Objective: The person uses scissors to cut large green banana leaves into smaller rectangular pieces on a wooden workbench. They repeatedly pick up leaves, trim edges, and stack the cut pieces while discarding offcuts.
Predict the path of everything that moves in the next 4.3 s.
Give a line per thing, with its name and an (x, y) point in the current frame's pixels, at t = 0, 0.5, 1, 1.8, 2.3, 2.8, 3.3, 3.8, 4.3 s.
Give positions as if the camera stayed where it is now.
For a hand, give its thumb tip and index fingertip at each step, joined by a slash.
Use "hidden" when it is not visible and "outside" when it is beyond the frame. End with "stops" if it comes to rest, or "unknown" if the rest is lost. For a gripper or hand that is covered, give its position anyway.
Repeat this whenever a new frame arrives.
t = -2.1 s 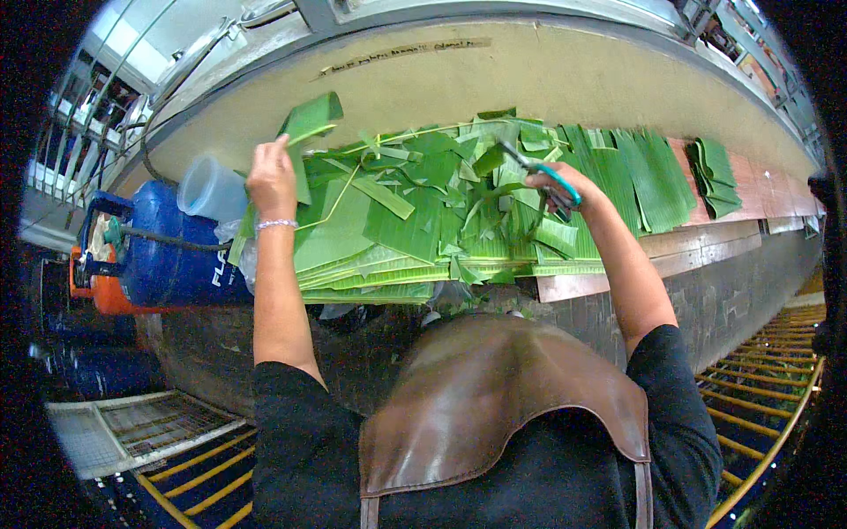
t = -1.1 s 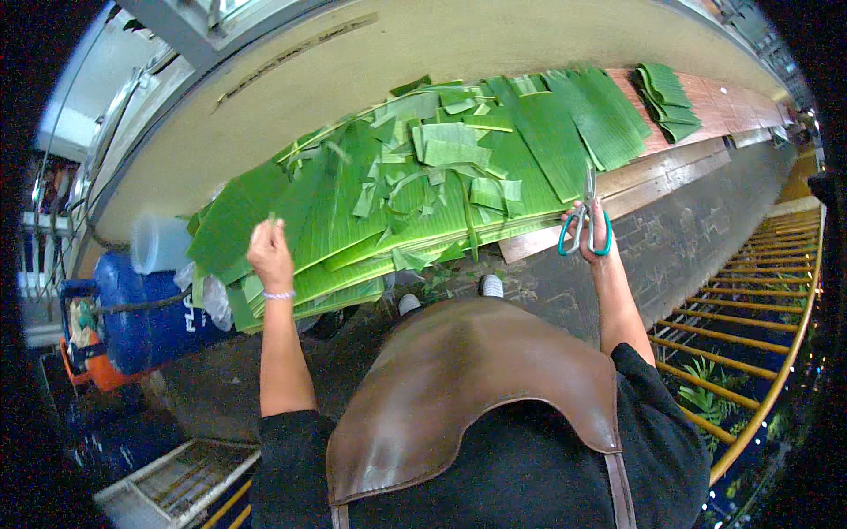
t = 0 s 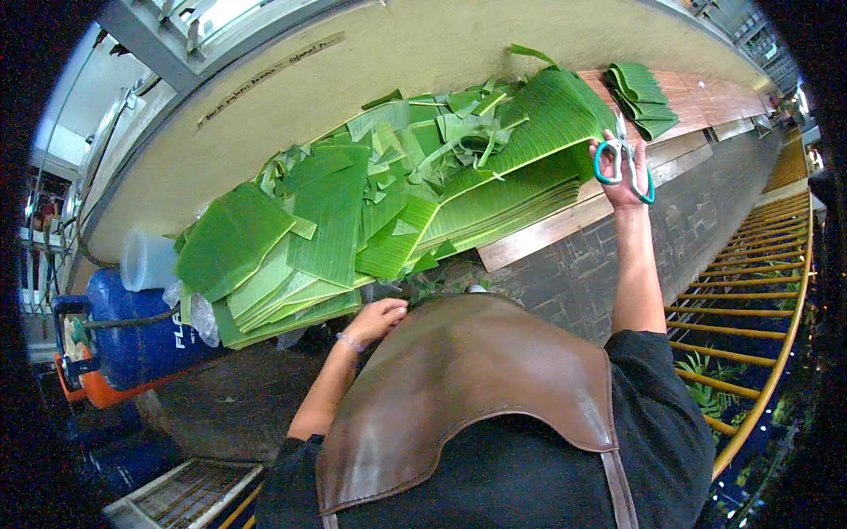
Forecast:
teal-handled scissors: (623, 159) (616, 177) (618, 169) (560, 197) (519, 159) (525, 144) (528, 209) (488, 191) (482, 199)
stack of long banana leaves: (430, 238) (430, 238) (433, 180) (406, 118) (437, 184) (425, 231) (384, 223) (362, 233) (360, 242)
large banana leaf: (457, 179) (494, 167) (537, 137) (495, 100) (456, 156) (439, 191) (453, 180) (407, 202) (404, 218)
left hand: (406, 309)/(406, 302) (497, 254)/(497, 245) (467, 182)/(474, 180) (440, 113)/(453, 112) (473, 215)/(478, 213) (394, 260)/(396, 258) (391, 227)/(376, 224) (315, 273)/(283, 256) (208, 284)/(199, 284)
right hand: (642, 143)/(607, 133) (633, 164)/(604, 153) (635, 155)/(604, 146) (562, 204)/(540, 184) (512, 154)/(497, 143) (517, 139)/(501, 127) (529, 200)/(511, 190) (490, 175)/(473, 170) (490, 177)/(465, 175)

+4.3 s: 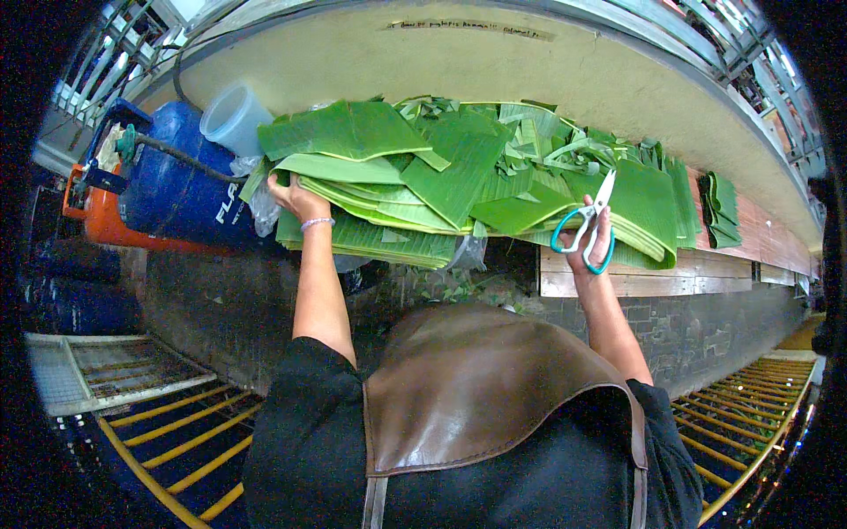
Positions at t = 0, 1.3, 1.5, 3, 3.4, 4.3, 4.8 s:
teal-handled scissors: (592, 225) (571, 163) (574, 156) (671, 267) (698, 252) hidden hidden
stack of long banana leaves: (457, 212) (493, 160) (501, 147) (528, 210) (529, 163) (535, 114) (500, 163)
large banana leaf: (516, 209) (520, 136) (525, 125) (593, 195) (646, 185) (745, 219) (739, 183)
left hand: (299, 171)/(287, 166) (326, 181)/(321, 166) (367, 211)/(370, 197) (526, 172)/(539, 171) (513, 131)/(528, 126) (503, 103)/(519, 90) (493, 135)/(492, 129)
right hand: (607, 211)/(585, 199) (586, 145)/(566, 137) (585, 139)/(563, 131) (685, 268)/(678, 251) (716, 249)/(710, 232) unknown

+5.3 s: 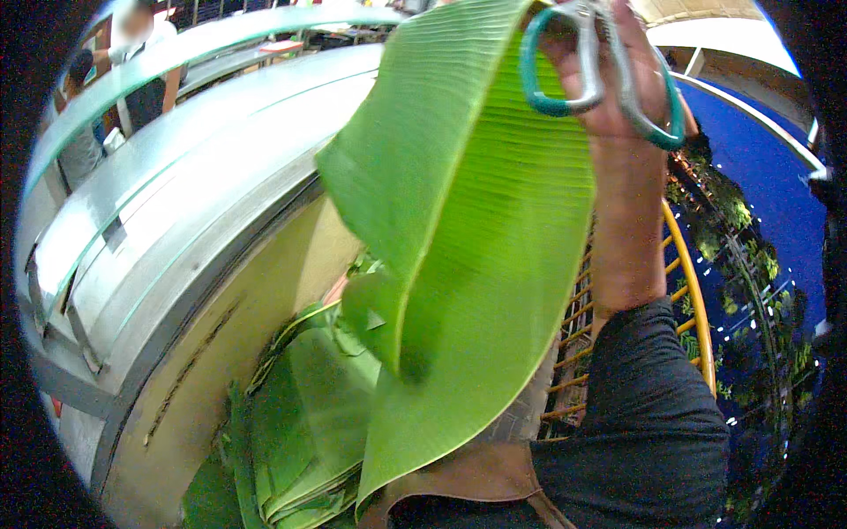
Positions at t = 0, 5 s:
large banana leaf: (470, 251) (465, 304)
right hand: (637, 8)/outside (637, 104)/(617, 94)

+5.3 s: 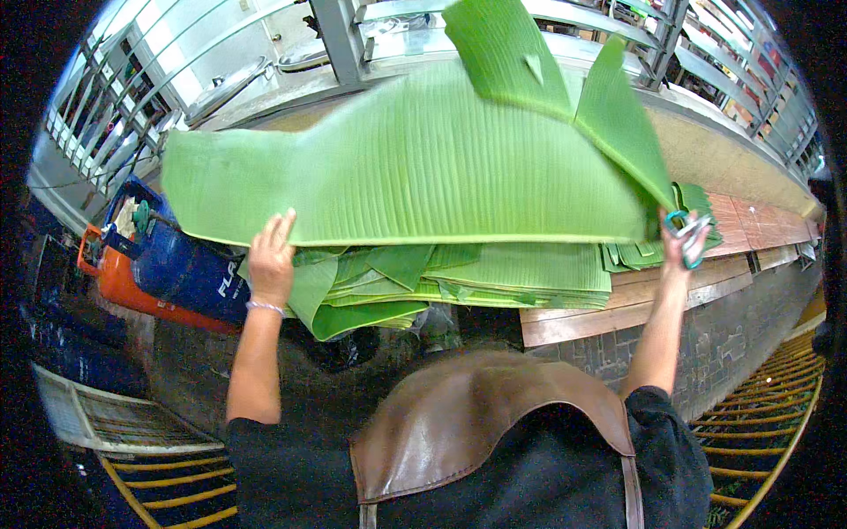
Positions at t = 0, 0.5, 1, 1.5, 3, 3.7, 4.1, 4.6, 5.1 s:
teal-handled scissors: (687, 235) (595, 259) (547, 228) (682, 217) (673, 274) (628, 311) (626, 299) (638, 285) (655, 305)
large banana leaf: (437, 172) (431, 247) (428, 234) (458, 203) (547, 223) (556, 225) (556, 226) (563, 222) (545, 210)
left hand: (286, 243)/(286, 238) (312, 311)/(310, 303) (334, 288)/(337, 282) (270, 283)/(264, 266) (574, 273)/(586, 251) (610, 263)/(616, 257) (612, 261)/(619, 253) (611, 257)/(621, 249) (592, 183)/(594, 171)
right hand: (709, 228)/(699, 213) (609, 247)/(595, 241) (556, 209)/(543, 208) (693, 208)/(679, 189) (678, 266)/(666, 259) (624, 306)/(617, 305) (621, 292)/(617, 294) (652, 275)/(629, 269) (668, 294)/(650, 289)

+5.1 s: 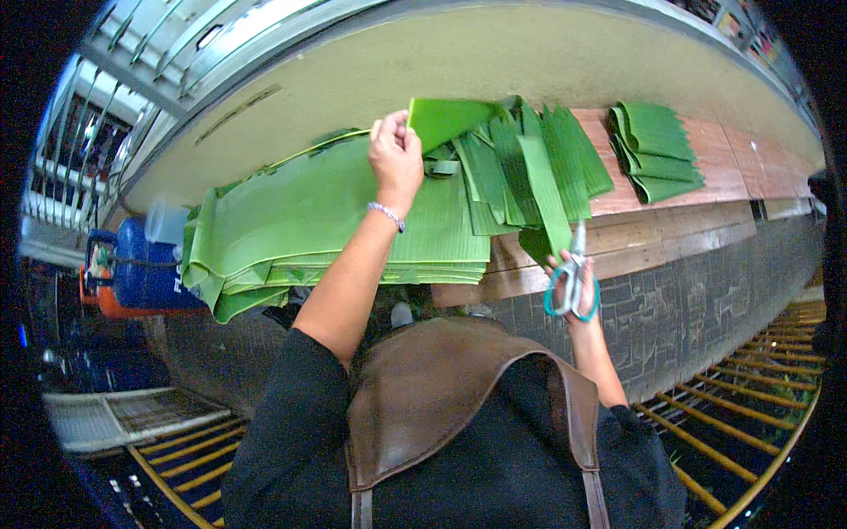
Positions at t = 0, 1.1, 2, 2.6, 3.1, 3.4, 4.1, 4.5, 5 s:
teal-handled scissors: (573, 275) (288, 203) (308, 293) (304, 303) (283, 300) (280, 301) (350, 259) (378, 255) (403, 275)
large banana leaf: (331, 192) (359, 191) (358, 194) (363, 190) (346, 196) (347, 197) (405, 189) stops
folded banana leaf end piece: (545, 198) (313, 156) (207, 217) stops
wide pale banana leaf section: hidden hidden hidden hidden hidden hidden (215, 220) (194, 217) (202, 242)
left hand: (411, 134)/(412, 119) (372, 218)/(376, 219) (283, 272)/(280, 260) (289, 254)/(288, 247) (271, 256)/(271, 250) (269, 256)/(267, 252) (222, 216)/(223, 214) (189, 211)/(180, 206) (360, 251)/(373, 234)
right hand: (593, 262)/(569, 253) (263, 190)/(291, 166) (292, 282)/(305, 280) (289, 290)/(301, 298) (268, 290)/(282, 302) (266, 286)/(280, 300) (355, 234)/(344, 241) (382, 233)/(370, 242) (401, 259)/(397, 259)

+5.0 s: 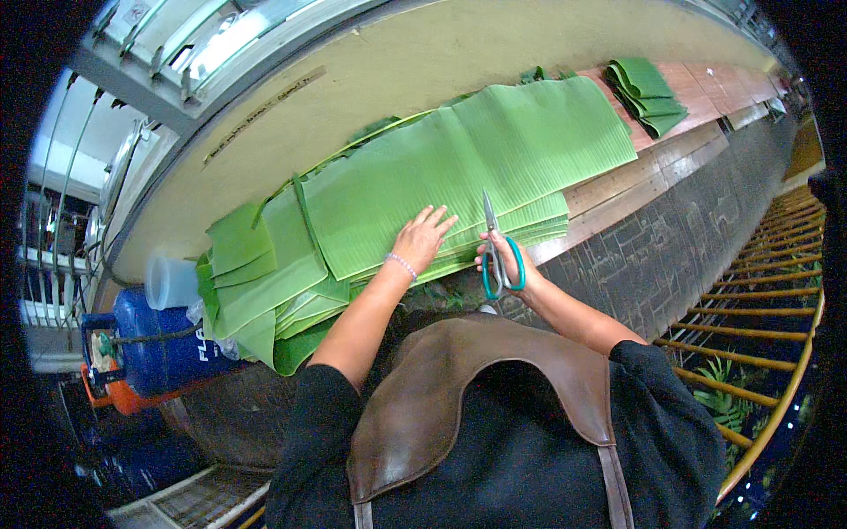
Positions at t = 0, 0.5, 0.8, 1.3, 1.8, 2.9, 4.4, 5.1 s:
teal-handled scissors: (496, 249) (513, 300) (458, 318) (412, 324) (400, 334) (365, 344) (376, 343) (388, 336)
large banana leaf: (463, 161) (463, 161) (463, 161) (464, 174) (467, 179) (466, 197) (466, 200) (460, 205)
thin dark leaf strip: (307, 222) (275, 198) (267, 206) stops
left hand: (437, 241)/(448, 218) (306, 207)/(307, 192) (344, 296)/(351, 283) (360, 242)/(365, 248) (393, 264)/(393, 266) (401, 301)/(400, 300) (405, 304)/(404, 304) (400, 307)/(401, 315)
right hand: (495, 232)/(481, 237) (522, 283)/(508, 280) (471, 303)/(464, 297) (422, 305)/(411, 307) (411, 315)/(401, 317) (373, 322)/(366, 330) (391, 318)/(382, 325) (402, 311)/(393, 316)

